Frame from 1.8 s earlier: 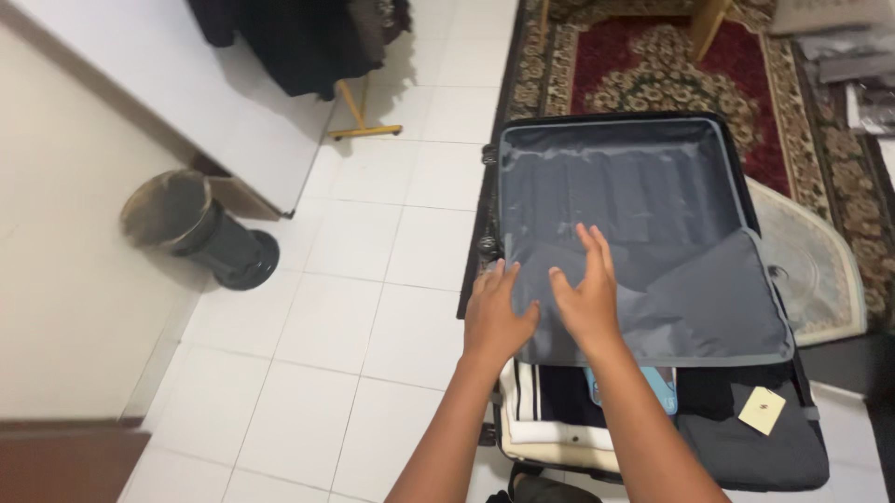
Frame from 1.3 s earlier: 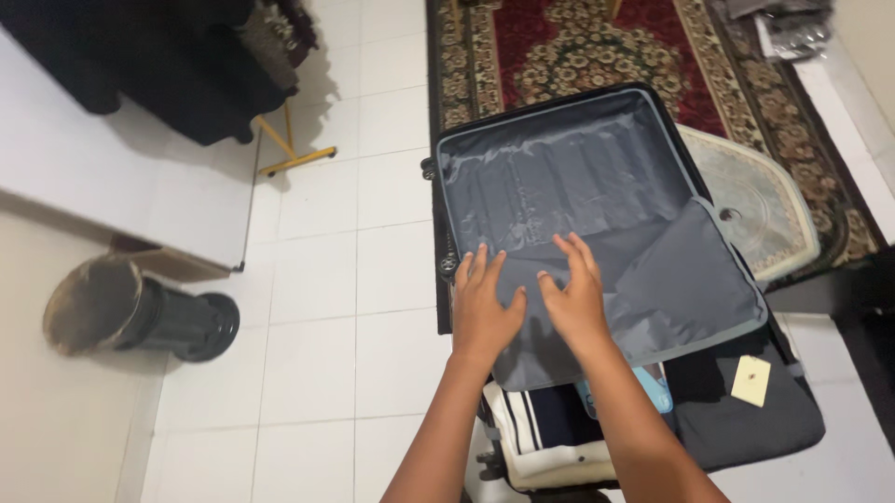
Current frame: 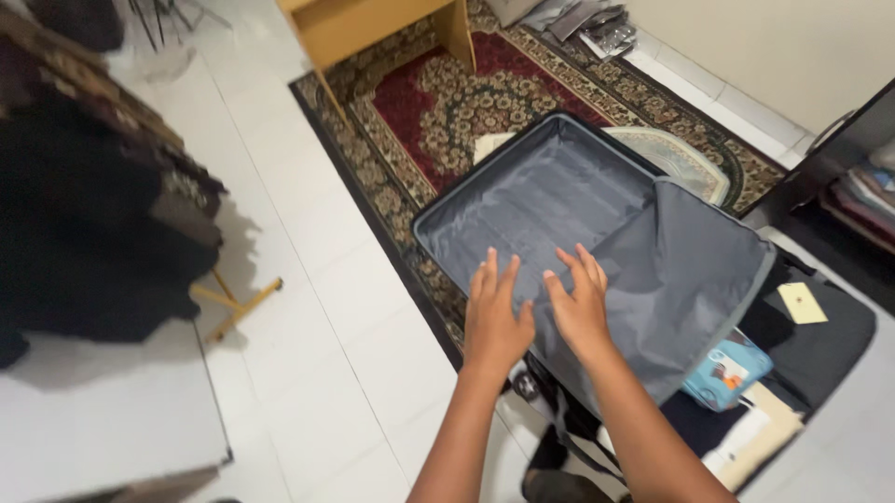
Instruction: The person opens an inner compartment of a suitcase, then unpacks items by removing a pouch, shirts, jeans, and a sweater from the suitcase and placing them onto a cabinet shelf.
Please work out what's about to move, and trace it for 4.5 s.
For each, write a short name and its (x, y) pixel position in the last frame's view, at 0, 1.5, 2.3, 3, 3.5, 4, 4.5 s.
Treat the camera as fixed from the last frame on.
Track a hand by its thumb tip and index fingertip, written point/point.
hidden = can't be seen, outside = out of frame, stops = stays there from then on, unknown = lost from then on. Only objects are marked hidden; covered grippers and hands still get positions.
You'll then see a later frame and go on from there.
gray fabric suitcase divider flap: (654, 296) (613, 304) (579, 252) (566, 245) (555, 265) (548, 272) (533, 240)
left hand: (529, 305)/(513, 259) (619, 300)/(637, 284) (595, 218)/(579, 204) (515, 183)/(517, 196) (499, 194)/(499, 200) (481, 198)/(480, 204) (498, 142)/(516, 138)
right hand: (549, 277)/(559, 252) (625, 349)/(667, 362) (566, 240)/(588, 228) (490, 200)/(516, 174) (476, 210)/(489, 193) (455, 226)/(465, 215) (500, 166)/(523, 173)

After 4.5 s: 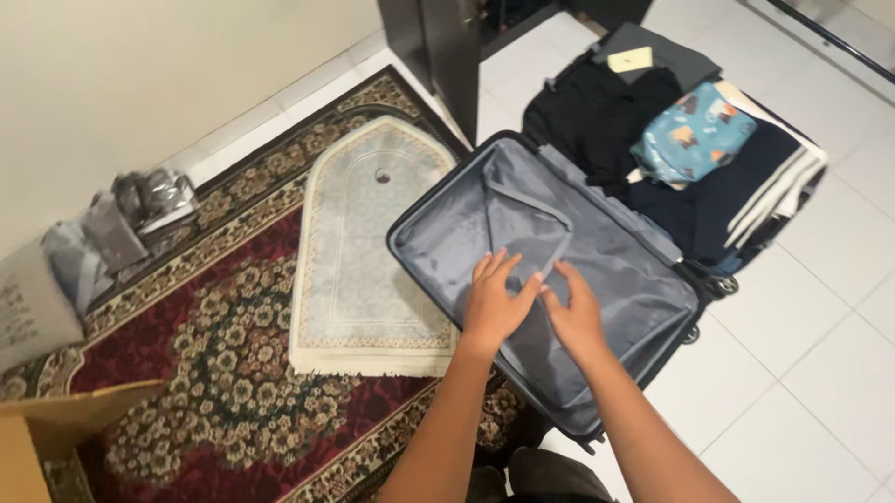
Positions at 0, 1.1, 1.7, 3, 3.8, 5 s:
gray fabric suitcase divider flap: (580, 286) (580, 286) (580, 286) (535, 229) (524, 252) (534, 238)
left hand: (539, 279)/(518, 257) (486, 200)/(481, 169) (486, 204)/(482, 188) (452, 169)/(456, 163) (440, 179)/(449, 166) (418, 194)/(419, 188)
right hand: (544, 287)/(556, 262) (511, 215)/(536, 203) (506, 221)/(529, 210) (488, 154)/(486, 163) (471, 182)/(470, 181) (410, 248)/(414, 251)

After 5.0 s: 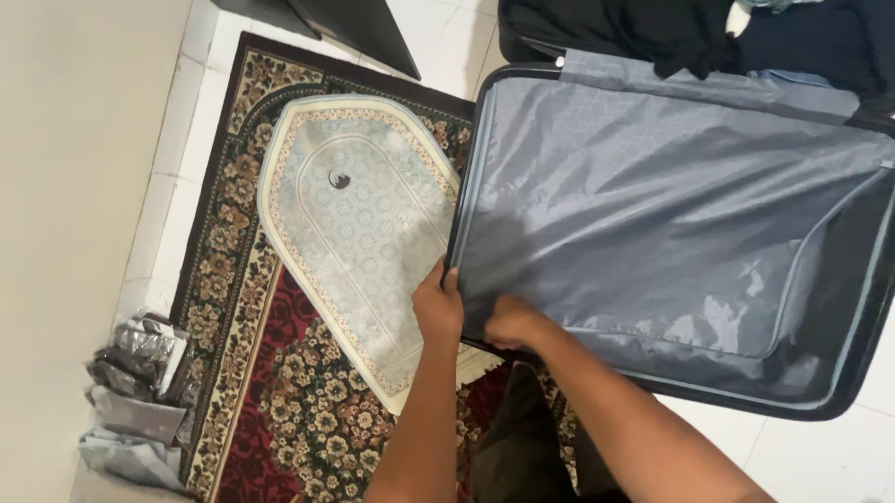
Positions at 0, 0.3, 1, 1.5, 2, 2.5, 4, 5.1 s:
gray fabric suitcase divider flap: (650, 217) (642, 213) (607, 234) (552, 215) (563, 210) (564, 222) (530, 26) (530, 26)
left hand: (453, 270)/(445, 254) (448, 269)/(440, 254) (655, 344)/(656, 309) (693, 332)/(688, 293) (717, 332)/(718, 289) (723, 365)/(717, 315) outside outside
right hand: (487, 333)/(496, 337) (567, 342)/(574, 348) (670, 373)/(675, 370) (710, 346)/(709, 342) (763, 197)/(762, 196) (788, 133)/(787, 112) outside unknown

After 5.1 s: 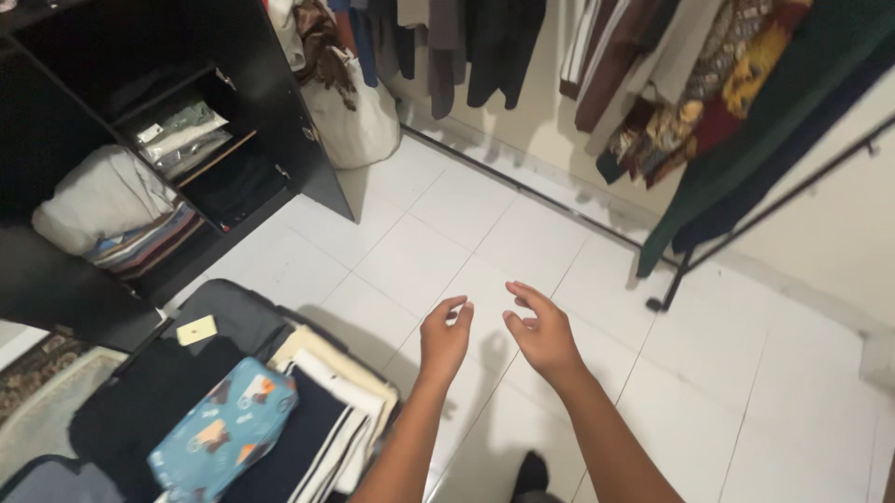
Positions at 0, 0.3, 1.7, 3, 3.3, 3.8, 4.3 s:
blue cat-print pouch: (224, 430) (224, 430) (220, 369) (119, 244) (31, 120) outside outside
left hand: (470, 309)/(466, 301) (489, 252)/(483, 248) (257, 290)/(252, 318) (130, 182)/(137, 200) (71, 76)/(59, 88) outside outside
right hand: (506, 319)/(508, 289) (516, 243)/(512, 222) (229, 245)/(209, 250) (170, 206)/(162, 226) (104, 120)/(75, 91) outside outside

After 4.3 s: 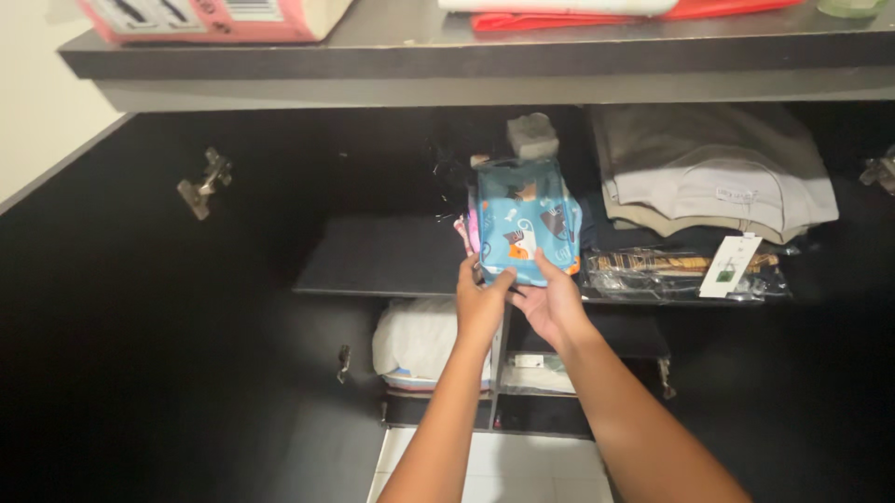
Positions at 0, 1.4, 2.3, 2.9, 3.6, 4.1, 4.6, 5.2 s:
left hand: (506, 270)/(480, 254) (484, 256)/(467, 243) (471, 218)/(458, 217) (445, 208)/(454, 188) (456, 162)/(458, 173) (432, 175)/(439, 167) (465, 235)/(456, 217) outside
right hand: (539, 249)/(521, 243) (502, 256)/(509, 226) (500, 242)/(498, 211) (487, 224)/(485, 193) (484, 225)/(489, 194) (486, 224)/(492, 195) (481, 245)/(480, 210) outside

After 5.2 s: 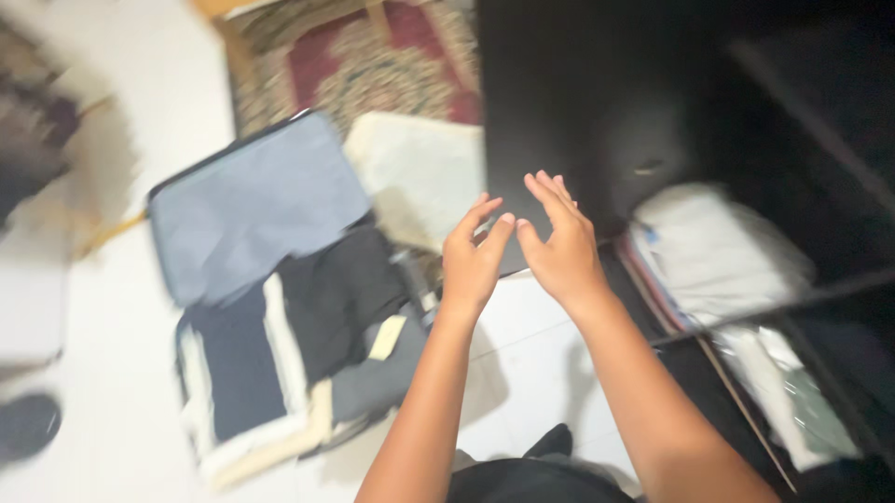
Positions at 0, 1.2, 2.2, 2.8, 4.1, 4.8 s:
navy polo shirt with white stripes: (245, 363) (235, 334) (253, 355) (203, 358) (682, 347) (684, 253)
left hand: (507, 219)/(501, 199) (213, 393)/(194, 411) (213, 420)/(223, 412) (176, 398)/(186, 358) (605, 365)/(645, 296) (613, 281)/(654, 225)
right hand: (523, 223)/(529, 179) (279, 393)/(296, 355) (288, 382)/(313, 356) (262, 354)/(267, 333) (720, 404)/(748, 363) (716, 319)/(743, 282)

